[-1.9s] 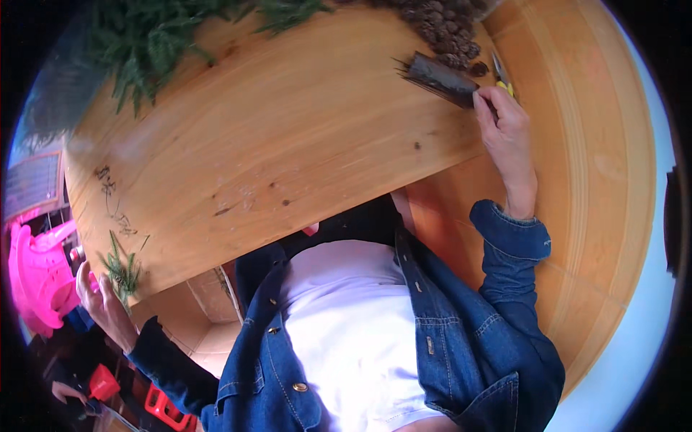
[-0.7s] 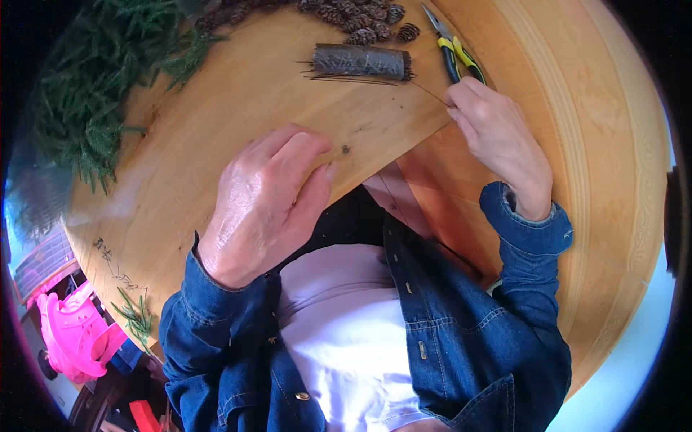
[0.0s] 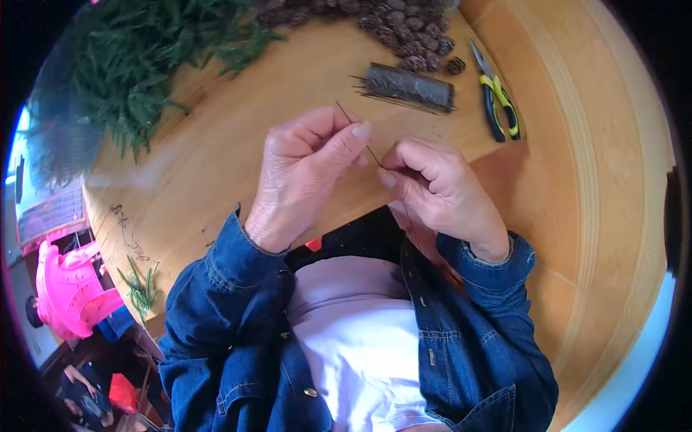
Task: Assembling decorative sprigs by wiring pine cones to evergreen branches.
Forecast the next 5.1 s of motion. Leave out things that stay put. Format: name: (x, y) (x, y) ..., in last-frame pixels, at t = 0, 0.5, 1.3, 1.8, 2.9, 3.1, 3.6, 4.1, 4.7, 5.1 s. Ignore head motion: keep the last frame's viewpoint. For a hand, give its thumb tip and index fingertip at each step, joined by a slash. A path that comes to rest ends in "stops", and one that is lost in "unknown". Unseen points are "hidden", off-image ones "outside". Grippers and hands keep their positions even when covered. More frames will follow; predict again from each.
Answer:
thin brown wire: (372, 154) (375, 142) (428, 113) (324, 145) (236, 192) (239, 192) (247, 188) (256, 185) (265, 204) (290, 229)
small brown pine cone: hidden hidden hidden (255, 134) (226, 188) (230, 190) (239, 193) (246, 191) (251, 198) (274, 230)
left hand: (362, 127)/(368, 139) (309, 56)/(308, 72) (344, 13)/(345, 9) (235, 147)/(255, 126) (235, 198)/(212, 185) (242, 200)/(217, 188) (249, 211)/(228, 188) (240, 198)/(245, 167) (225, 190)/(251, 172) (253, 213)/(283, 212)
right hand: (383, 179)/(390, 178) (382, 155)/(386, 153) (430, 125)/(430, 128) (335, 165)/(340, 157) (249, 203)/(253, 198) (252, 203)/(256, 198) unknown

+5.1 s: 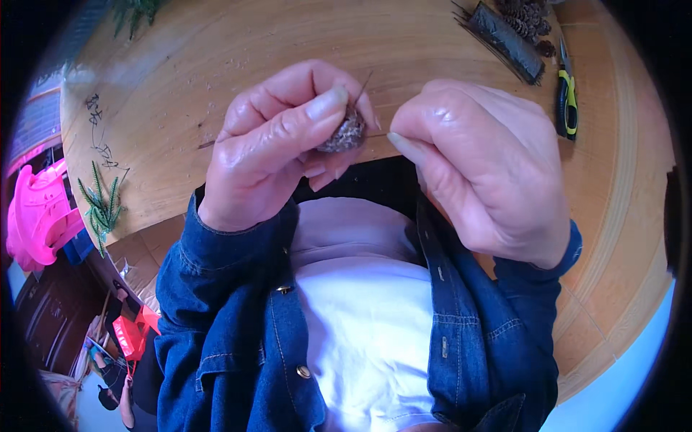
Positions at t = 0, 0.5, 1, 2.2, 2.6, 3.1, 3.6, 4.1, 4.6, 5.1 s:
thin brown wire: (373, 135) (399, 170) (399, 173) (387, 146) (387, 144) (396, 144) (406, 159) (417, 170) (423, 190) (431, 206)
small brown pine cone: (342, 131) (368, 140) (373, 149) (371, 129) (371, 131) (376, 129) (379, 141) (394, 150) (403, 162) (408, 169)
left hand: (322, 95)/(357, 110) (375, 142)/(384, 118) (368, 144)/(383, 129) (370, 132)/(371, 100) (364, 128)/(369, 108) (375, 140)/(378, 111) (381, 154)/(393, 127) (391, 168)/(398, 137) (412, 194)/(406, 140) (417, 206)/(410, 153)
right hand: (413, 141)/(419, 127) (431, 135)/(432, 124) (401, 108)/(403, 111) (408, 170)/(438, 183) (404, 160)/(429, 174) (411, 157)/(433, 168) (430, 162)/(457, 175) (418, 145)/(442, 162) (427, 152)/(439, 166) (433, 162)/(446, 175)

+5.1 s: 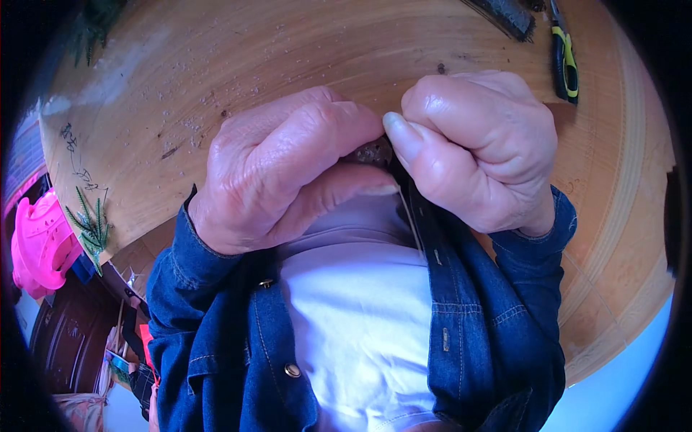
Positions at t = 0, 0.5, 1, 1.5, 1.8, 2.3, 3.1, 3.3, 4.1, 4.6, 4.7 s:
thin brown wire: (401, 194) (380, 147) (385, 147) (375, 164) (331, 134) (329, 134) (352, 147) (353, 162) (359, 155) (351, 200) (355, 201)
small brown pine cone: (371, 152) (357, 152) (352, 170) (348, 183) (324, 160) (305, 139) (321, 134) (320, 143) (341, 181) (343, 170) (346, 169)
left hand: (385, 195)/(371, 133) (350, 175)/(371, 138) (338, 196)/(370, 160) (327, 207)/(361, 165) (310, 173)/(338, 128) (291, 154)/(313, 113) (332, 153)/(324, 113) (333, 162)/(327, 120) (329, 200)/(352, 144) (336, 194)/(334, 97) (339, 189)/(328, 98)
right hand: (396, 142)/(418, 156) (396, 146)/(421, 158) (393, 168)/(412, 176) (395, 179)/(415, 179) (427, 94)/(432, 104) (370, 150)/(379, 129) (365, 169)/(401, 181) (375, 171)/(417, 174) (378, 154)/(421, 166) (384, 147)/(414, 165) (385, 141)/(412, 164)

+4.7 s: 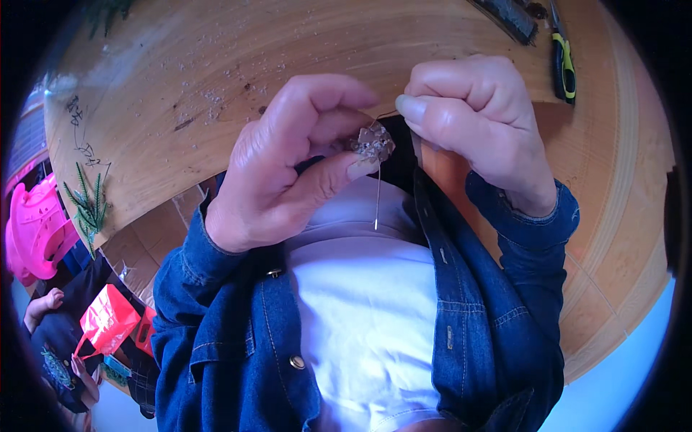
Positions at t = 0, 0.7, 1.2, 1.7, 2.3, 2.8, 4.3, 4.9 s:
thin brown wire: (379, 173) (389, 178) (379, 92) (381, 78) (329, 80) (336, 65) (386, 94) (399, 130)
small brown pine cone: (371, 143) (381, 144) (357, 104) (350, 97) (325, 54) (324, 53) (349, 79) (369, 104)
left hand: (364, 161)/(357, 77) (376, 169)/(369, 62) (342, 124)/(360, 75) (347, 116)/(366, 68) (332, 77)/(334, 25) (322, 82)/(331, 28) (348, 96)/(368, 51) (360, 119)/(383, 74)
right hand: (412, 115)/(434, 141) (424, 123)/(438, 147) (385, 149)/(388, 129) (349, 153)/(339, 124) (363, 106)/(373, 82) (360, 71)/(369, 57) (420, 83)/(429, 83) (405, 99)/(406, 64)

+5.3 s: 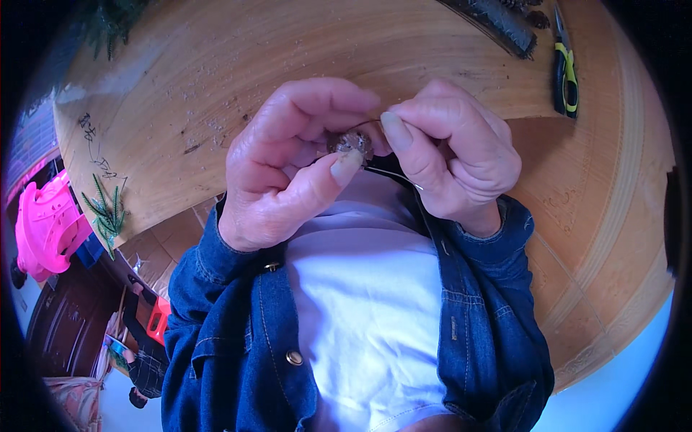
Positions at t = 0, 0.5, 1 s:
thin brown wire: (373, 168) (366, 168) (365, 92)
small brown pine cone: (350, 147) (347, 134) (341, 112)
left hand: (350, 160)/(358, 92) (343, 149)/(357, 89) (324, 116)/(346, 86)
right hand: (388, 123)/(395, 115) (400, 125)/(414, 125) (389, 133)/(394, 127)

